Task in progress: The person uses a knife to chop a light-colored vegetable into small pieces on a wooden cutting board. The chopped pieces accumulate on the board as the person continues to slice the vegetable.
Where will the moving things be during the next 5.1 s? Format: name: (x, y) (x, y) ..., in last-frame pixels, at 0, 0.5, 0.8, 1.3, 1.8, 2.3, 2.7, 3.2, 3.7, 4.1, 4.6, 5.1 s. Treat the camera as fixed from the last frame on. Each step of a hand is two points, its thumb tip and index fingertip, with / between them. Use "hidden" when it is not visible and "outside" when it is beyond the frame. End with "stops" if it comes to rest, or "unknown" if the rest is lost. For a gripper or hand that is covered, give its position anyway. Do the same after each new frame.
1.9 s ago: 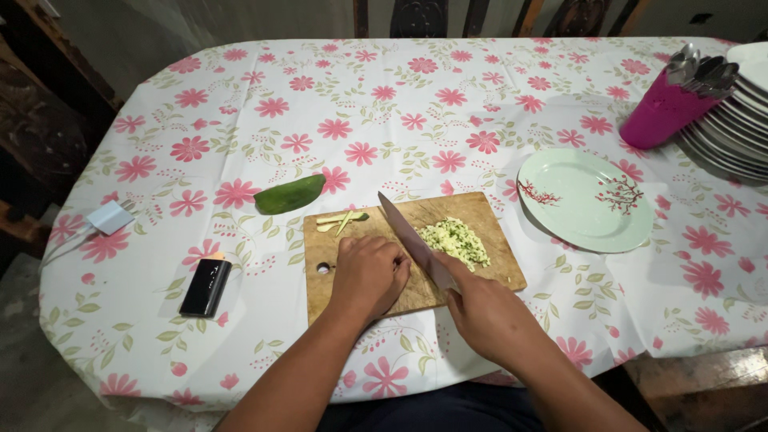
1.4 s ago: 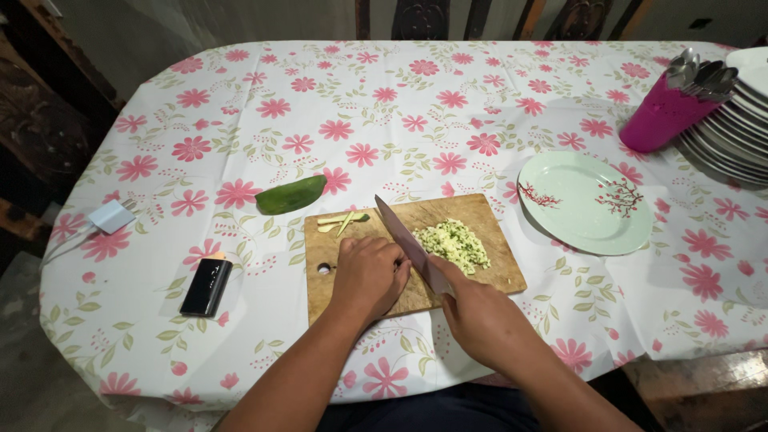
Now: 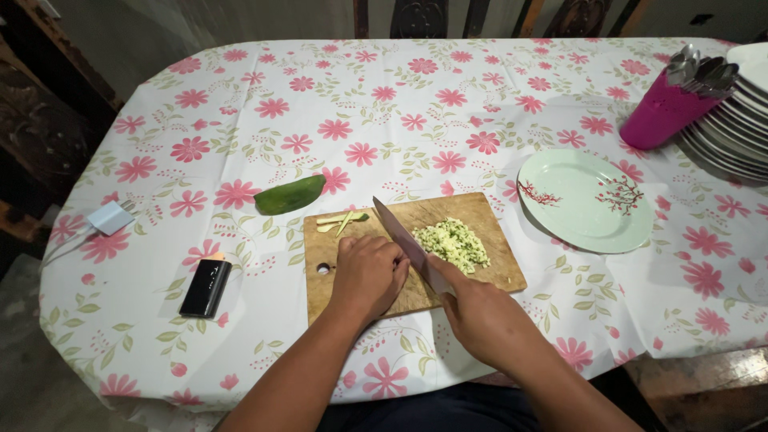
left hand: (407, 262)/(401, 264) (407, 267)/(399, 264) (407, 265)/(399, 265) (408, 264)/(402, 267) (408, 267)/(400, 268) (405, 265)/(398, 268) (407, 264)/(400, 268) (406, 266)/(399, 266) (406, 264)/(401, 268) (406, 265)/(400, 268) (398, 260)/(387, 260) (343, 235)/(336, 217)
right hand: (444, 298)/(433, 252) (430, 283)/(426, 246) (447, 298)/(437, 255) (447, 299)/(435, 254) (432, 286)/(428, 248) (451, 300)/(438, 252) (445, 299)/(434, 254) (444, 297)/(437, 257) (445, 299)/(434, 255) (435, 293)/(430, 256) (443, 297)/(435, 254) (449, 292)/(445, 252)

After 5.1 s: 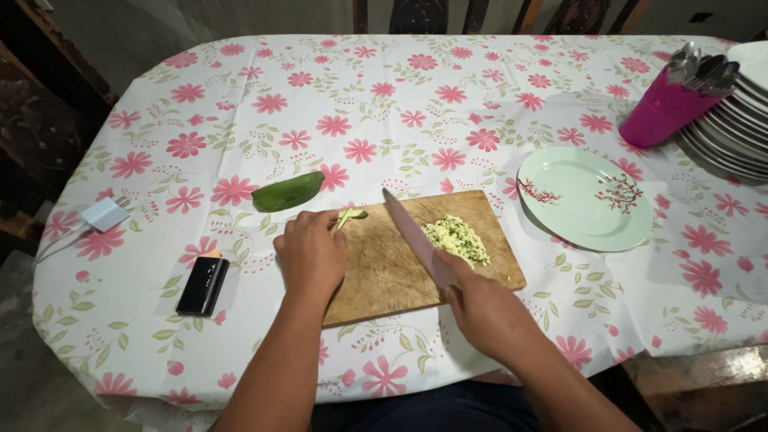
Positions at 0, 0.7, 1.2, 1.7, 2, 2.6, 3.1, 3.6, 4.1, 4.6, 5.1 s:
thin pale vegetable strip with green skin: (342, 220) (382, 253) hidden hidden hidden hidden (400, 255) (400, 255) (401, 255) (401, 254) hidden
left hand: (343, 234)/(335, 216) (391, 259)/(388, 255) (397, 253)/(396, 248) (400, 256)/(398, 252) stops
right hand: (448, 290)/(444, 251) (448, 287)/(444, 251) (449, 295)/(437, 250) (446, 298)/(435, 253) (439, 294)/(432, 251) (448, 295)/(437, 248) (449, 297)/(436, 251) (441, 293)/(430, 247) (450, 294)/(438, 249) (448, 297)/(435, 250) (435, 286)/(429, 245)

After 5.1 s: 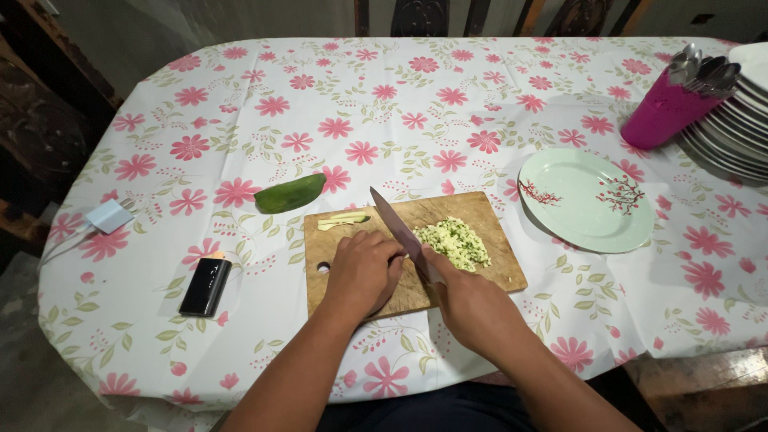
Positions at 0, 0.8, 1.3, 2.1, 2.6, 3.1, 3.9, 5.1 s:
right hand: (435, 287)/(430, 246) (449, 297)/(436, 249) (439, 289)/(430, 247) (450, 297)/(436, 249) (439, 289)/(427, 245) (445, 294)/(434, 247) (448, 300)/(437, 252) (452, 300)/(439, 252)

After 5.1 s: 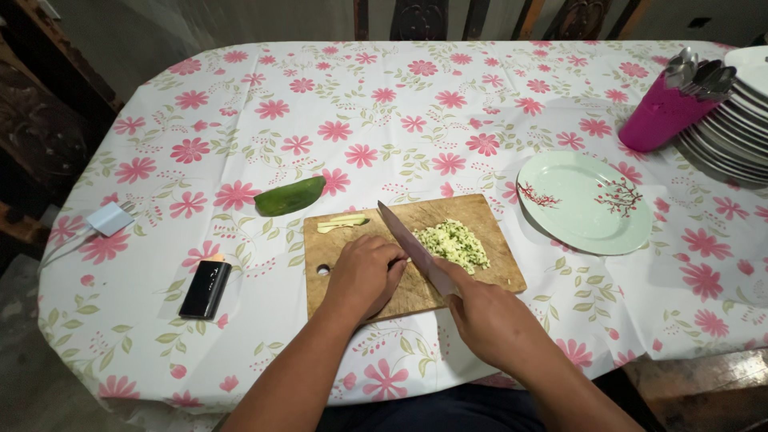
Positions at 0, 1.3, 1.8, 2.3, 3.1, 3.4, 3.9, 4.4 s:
right hand: (453, 302)/(439, 254) (451, 302)/(440, 255) (451, 302)/(438, 254) (437, 287)/(429, 249) (451, 298)/(436, 252) (449, 300)/(437, 255) (437, 292)/(433, 250) (452, 301)/(438, 254)

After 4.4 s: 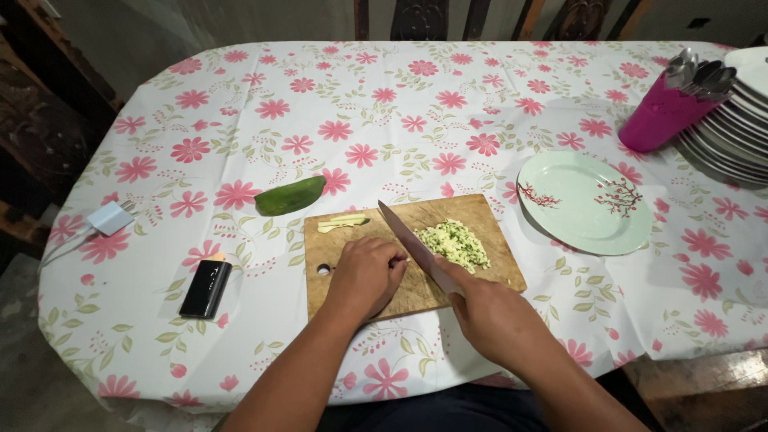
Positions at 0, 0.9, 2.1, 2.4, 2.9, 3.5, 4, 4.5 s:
large kitchen knife: (422, 253) (410, 246) (419, 256) (410, 247) (422, 252) (416, 254) (406, 244) (423, 253)
right hand: (453, 301)/(439, 254) (436, 289)/(429, 250) (450, 305)/(438, 257) (437, 291)/(430, 250) (451, 298)/(439, 253) (447, 301)/(434, 252) (433, 286)/(427, 249) (453, 302)/(440, 255)

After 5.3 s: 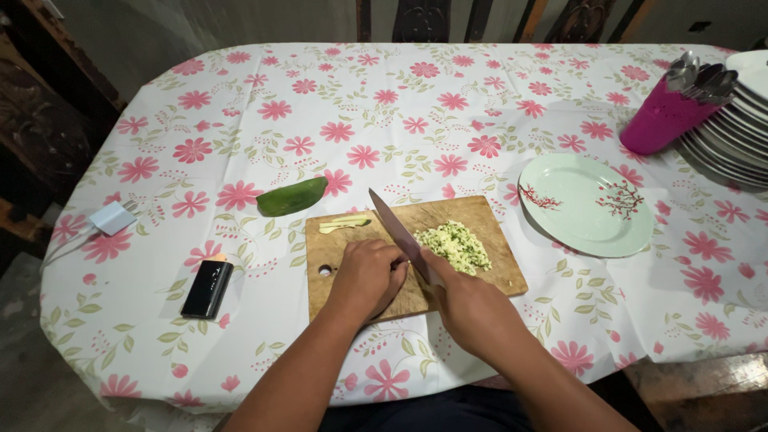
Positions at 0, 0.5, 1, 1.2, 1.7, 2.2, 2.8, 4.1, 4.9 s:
right hand: (436, 291)/(427, 248) (449, 300)/(435, 251) (449, 303)/(435, 254) (448, 304)/(436, 257) (437, 292)/(430, 251) (452, 300)/(441, 254) (447, 303)/(436, 256) (450, 303)/(438, 256) (442, 297)/(434, 255)

